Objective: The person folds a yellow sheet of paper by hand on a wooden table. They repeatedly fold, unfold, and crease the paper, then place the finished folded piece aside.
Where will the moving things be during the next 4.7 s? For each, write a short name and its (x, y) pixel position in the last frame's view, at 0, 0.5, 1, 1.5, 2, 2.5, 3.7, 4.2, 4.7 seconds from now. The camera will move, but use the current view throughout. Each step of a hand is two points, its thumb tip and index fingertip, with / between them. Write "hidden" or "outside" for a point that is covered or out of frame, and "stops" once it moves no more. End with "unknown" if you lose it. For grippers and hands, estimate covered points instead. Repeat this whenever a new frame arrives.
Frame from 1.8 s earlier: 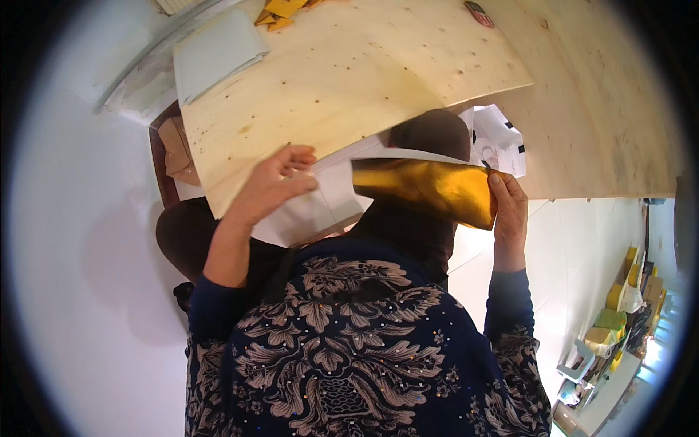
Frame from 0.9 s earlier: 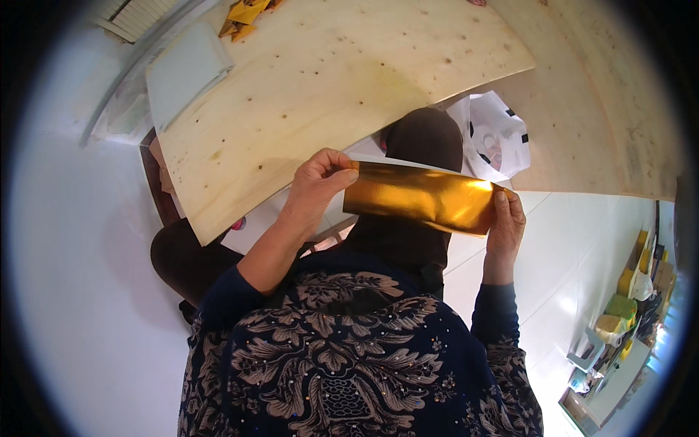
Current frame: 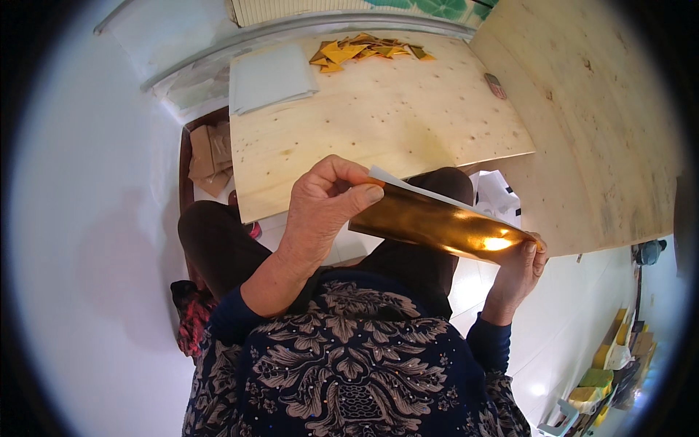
shiny gold-yellow paper sheet: (439, 221) (441, 224) (439, 220) (430, 216) (366, 182) (306, 162) stops
left hand: (375, 193)/(364, 177) (376, 195)/(372, 179) (368, 181)/(370, 173) (357, 174)/(360, 170) (289, 141)/(291, 144) (253, 157)/(253, 159) (284, 171)/(262, 155) (287, 174)/(261, 154) (311, 148)/(288, 127)
right hand: (533, 246)/(527, 235) (531, 248)/(527, 236) (530, 244)/(525, 234) (526, 238)/(520, 229) (451, 172)/(443, 173) (349, 139)/(353, 142) (347, 161)/(352, 144) stops

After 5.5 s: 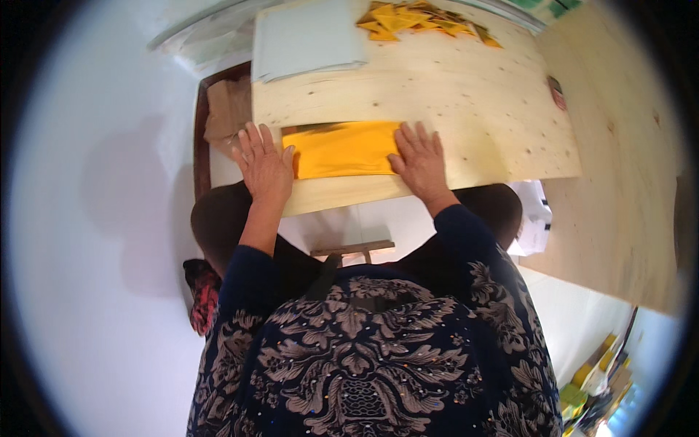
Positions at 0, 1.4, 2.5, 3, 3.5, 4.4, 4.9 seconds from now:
shiny gold-yellow paper sheet: (347, 150) (353, 149) (347, 147) (346, 148) (345, 152) (347, 173) (345, 176)
left hand: (290, 145)/(261, 124) (323, 152)/(309, 124) (327, 192)/(320, 160) (340, 188)/(330, 156) (322, 157)/(305, 127) (334, 175)/(313, 143) (325, 203)/(331, 177)
right hand: (392, 156)/(399, 131) (371, 154)/(384, 121) (310, 201)/(318, 161) (385, 195)/(392, 169) (353, 152)/(360, 126) (376, 172)/(382, 143) (379, 199)/(390, 155)

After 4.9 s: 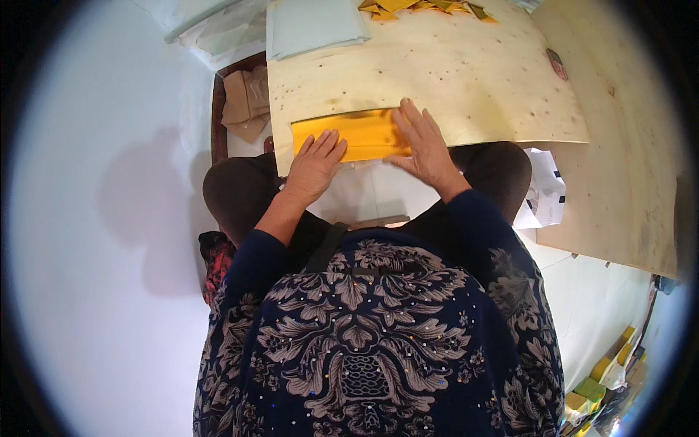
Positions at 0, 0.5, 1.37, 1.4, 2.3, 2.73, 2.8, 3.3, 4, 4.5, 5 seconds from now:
shiny gold-yellow paper sheet: (355, 135) (368, 149) (343, 132) (343, 130) (346, 144) (366, 141) (372, 144) (422, 213) (422, 186) (422, 180) (426, 166)
left hand: (337, 165)/(342, 139) (311, 126)/(313, 120) (345, 131)/(331, 102) (344, 132)/(328, 103) (331, 149)/(304, 121) (375, 164)/(364, 123) (382, 160)/(371, 129) (434, 173)/(427, 159) (416, 136)/(414, 125) (374, 114)/(371, 99) (407, 130)/(404, 121)
right hand: (389, 155)/(395, 112) (415, 125)/(416, 113) (345, 129)/(351, 101) (350, 131)/(357, 102) (397, 168)/(386, 137) (403, 150)/(401, 140) (408, 153)/(408, 144) (461, 183)/(469, 166) (460, 180)/(465, 167) (474, 173)/(473, 169) (480, 162)/(501, 124)

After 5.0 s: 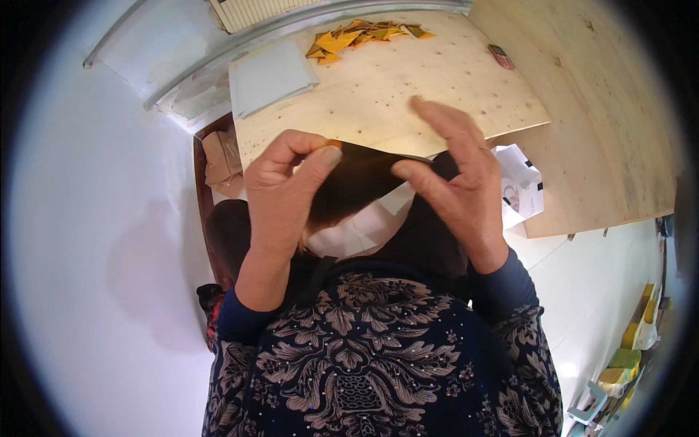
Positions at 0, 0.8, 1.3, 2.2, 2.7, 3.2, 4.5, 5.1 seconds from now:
shiny gold-yellow paper sheet: (355, 180) (424, 180) (416, 167) (308, 166) (315, 163) (315, 163) (307, 169) (308, 171)
left hand: (330, 154)/(327, 148) (339, 172)/(331, 167) (328, 156)/(321, 148) (259, 168)/(256, 171) (268, 165)/(266, 160) (282, 171)/(261, 158) (296, 166)/(269, 152) (305, 165)/(278, 149)
right hand: (399, 163)/(407, 123) (530, 159)/(526, 151) (532, 160)/(529, 153) (349, 133)/(354, 129) (347, 139)/(353, 134) (347, 139)/(351, 136) (321, 166)/(321, 136) (323, 163)/(323, 137)

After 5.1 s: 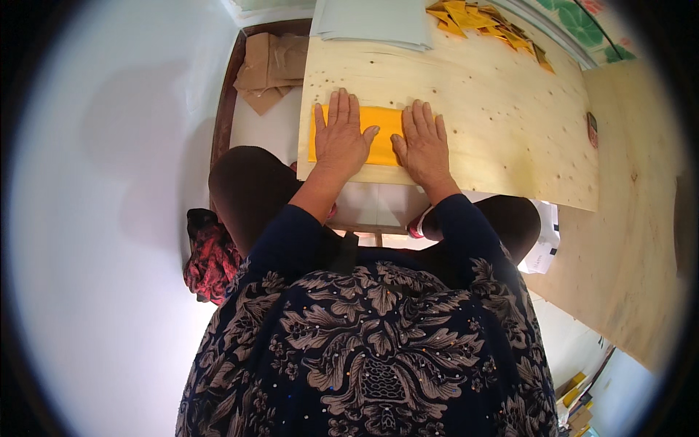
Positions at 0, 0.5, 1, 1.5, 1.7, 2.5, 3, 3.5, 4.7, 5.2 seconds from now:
shiny gold-yellow paper sheet: (374, 135) (386, 152) (367, 150) (371, 149) (375, 139) (371, 138) (373, 140) (376, 141) (386, 142) (423, 229)
left hand: (374, 128)/(351, 95) (360, 146)/(348, 112) (341, 140)/(318, 109) (367, 167)/(353, 127) (367, 152)/(352, 115) (352, 137)/(340, 103) (350, 135)/(338, 103) (372, 156)/(360, 114) (392, 158)/(414, 142) (435, 211)/(430, 181)
right hand: (395, 137)/(408, 108) (347, 135)/(359, 107) (385, 153)/(403, 122) (391, 148)/(404, 120) (392, 140)/(405, 113) (376, 131)/(395, 103) (397, 140)/(412, 112) (401, 155)/(417, 125) (481, 140)/(442, 136) (438, 211)/(434, 201)

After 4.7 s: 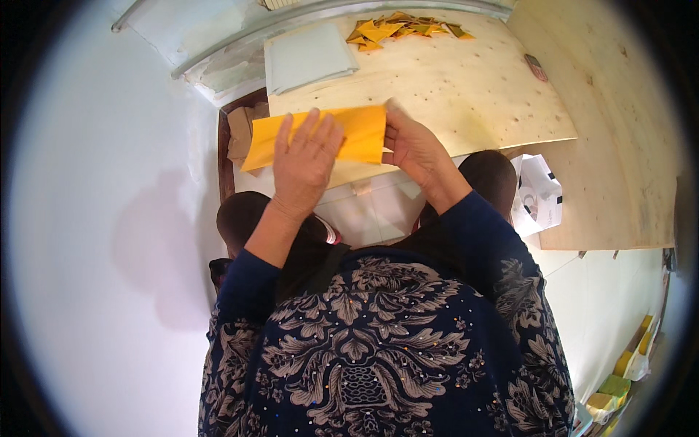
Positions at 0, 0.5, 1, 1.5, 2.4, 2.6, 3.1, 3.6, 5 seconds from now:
shiny gold-yellow paper sheet: (322, 135) (359, 175) (356, 178) (317, 96) (336, 150) (335, 150) (332, 154) (343, 152) (347, 180)
left hand: (332, 145)/(338, 126) (357, 154)/(344, 137) (355, 147)/(345, 142) (267, 119)/(268, 114) (342, 186)/(339, 170) (330, 189)/(328, 174) (364, 143)/(354, 122) (356, 142)/(340, 122) (350, 188)/(354, 193)
right hand: (388, 103)/(367, 119) (362, 157)/(364, 155) (369, 147)/(370, 141) (370, 107)/(370, 100) (381, 165)/(377, 159) (382, 168)/(379, 161) (391, 178)/(386, 172) (384, 112)/(378, 104) (380, 192)/(387, 171)

